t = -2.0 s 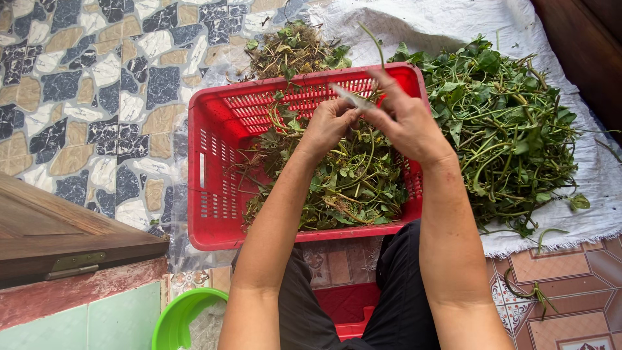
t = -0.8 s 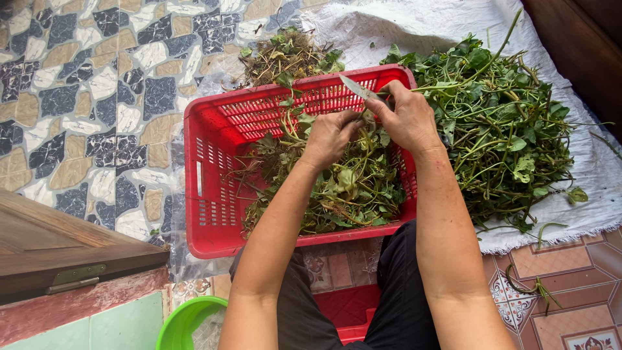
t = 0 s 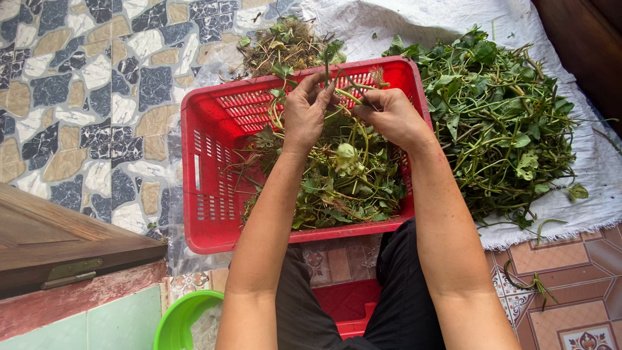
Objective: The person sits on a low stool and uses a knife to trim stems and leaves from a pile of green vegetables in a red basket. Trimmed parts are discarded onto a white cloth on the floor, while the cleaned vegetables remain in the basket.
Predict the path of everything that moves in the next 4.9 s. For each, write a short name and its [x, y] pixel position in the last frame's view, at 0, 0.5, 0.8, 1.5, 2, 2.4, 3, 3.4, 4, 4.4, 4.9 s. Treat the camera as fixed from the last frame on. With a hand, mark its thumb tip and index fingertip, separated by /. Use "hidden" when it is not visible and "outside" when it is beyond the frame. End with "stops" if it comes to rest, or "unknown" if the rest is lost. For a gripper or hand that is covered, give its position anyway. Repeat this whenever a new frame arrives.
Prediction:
knife with black handle: [379, 97] [405, 89] [422, 86] [429, 86] [446, 85] [440, 83] [450, 85] [462, 84] [424, 91] [450, 81] [431, 90]
branching green vine stem: [342, 97] [372, 108] [374, 111] [373, 112] [379, 108] [378, 102] [386, 107] [390, 107] [375, 96] [382, 97] [374, 100]
left hand: [334, 87]/[331, 77] [361, 144]/[354, 138] [353, 145]/[350, 140] [335, 140]/[337, 137] [323, 131]/[324, 129] [344, 106]/[345, 99] [346, 152]/[352, 140] [331, 153]/[330, 149] [340, 100]/[348, 77] [345, 107]/[348, 102] [353, 130]/[346, 109]
right hand: [353, 110]/[351, 112] [389, 73]/[386, 88] [410, 66]/[403, 81] [420, 66]/[413, 81] [437, 63]/[427, 79] [432, 66]/[422, 81] [446, 64]/[434, 78] [456, 61]/[443, 77] [407, 88]/[404, 102] [434, 68]/[426, 85] [419, 88]/[414, 97]

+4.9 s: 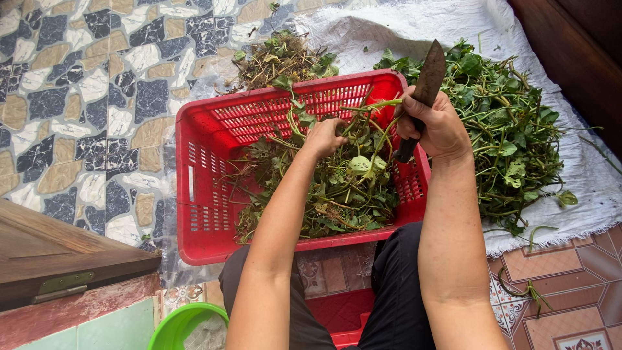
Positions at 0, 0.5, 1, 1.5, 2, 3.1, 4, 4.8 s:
knife with black handle: [422, 100] [419, 94] [390, 97] [370, 107] [370, 103] [410, 74] [465, 66] [376, 103]
branching green vine stem: [367, 109] [353, 98] [349, 96] [352, 103] [335, 98] [310, 89] [337, 93] [347, 100]
left hand: [348, 138]/[341, 118] [300, 112]/[283, 101] [338, 108]/[342, 100] [349, 109]/[356, 105] [350, 116]/[352, 111] [321, 104]/[324, 108] [341, 116]/[346, 120] [346, 116]/[344, 107]
right hand: [410, 98]/[406, 106] [400, 87]/[398, 98] [376, 96]/[393, 82] [357, 108]/[370, 96] [361, 110]/[362, 83] [409, 72]/[453, 45] [461, 61]/[484, 53] [358, 95]/[355, 92]

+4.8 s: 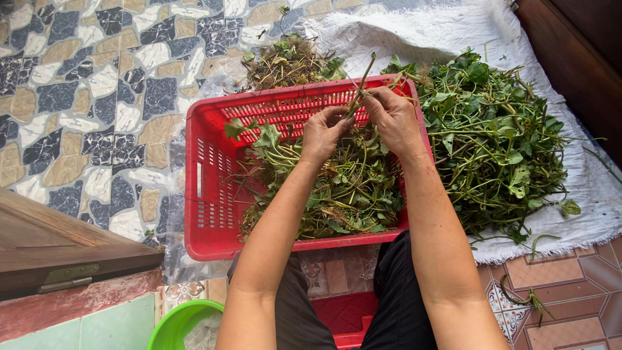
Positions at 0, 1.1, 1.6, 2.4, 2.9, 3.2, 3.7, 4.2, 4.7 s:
knife with black handle: [383, 107] [371, 111] [410, 95] [467, 69] [369, 104] [358, 117] [380, 104] [444, 67] [389, 85]
branching green vine stem: [354, 103] [335, 102] [325, 91] [329, 102] [323, 99] [320, 97] [315, 99] [307, 93] hidden
left hand: [353, 119]/[350, 110] [328, 104]/[334, 97] [326, 101]/[332, 100] [344, 112]/[343, 106] [347, 115]/[346, 111] [326, 106]/[333, 110] [318, 109]/[323, 113] [302, 108]/[299, 103] [328, 113]/[326, 110]
right hand: [365, 98]/[362, 95] [372, 102]/[355, 100] [427, 73]/[398, 66] [460, 64]/[516, 51] [366, 106]/[366, 89] [354, 117]/[362, 80] [372, 96]/[383, 108] [439, 66]/[480, 65] [388, 87]/[392, 69]

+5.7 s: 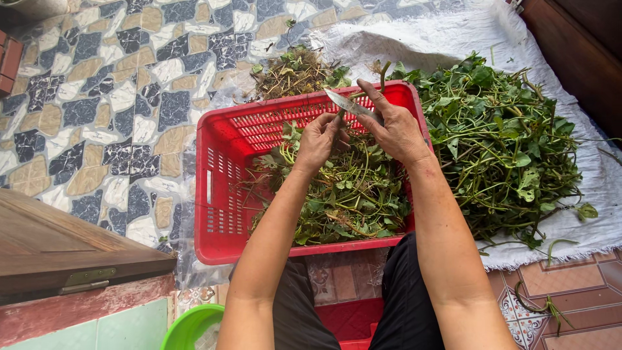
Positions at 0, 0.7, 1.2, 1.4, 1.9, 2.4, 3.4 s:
knife with black handle: [367, 115] [350, 118] [357, 113] [379, 98] [364, 97] [384, 96] [401, 85]
long green vine stem with leaves: [340, 117] [336, 113] [334, 113] [309, 109] [326, 114] [329, 117] [299, 133]
left hand: [337, 118]/[345, 123] [328, 117]/[340, 127] [323, 114]/[330, 124] [307, 112]/[314, 120] [324, 119]/[322, 112] [324, 123]/[325, 113] [316, 122]/[316, 112]
right hand: [360, 121]/[364, 84] [348, 120]/[356, 85] [350, 114]/[353, 92] [375, 99]/[366, 84] [363, 102]/[359, 86] [379, 104]/[386, 89] [402, 91]/[401, 82]

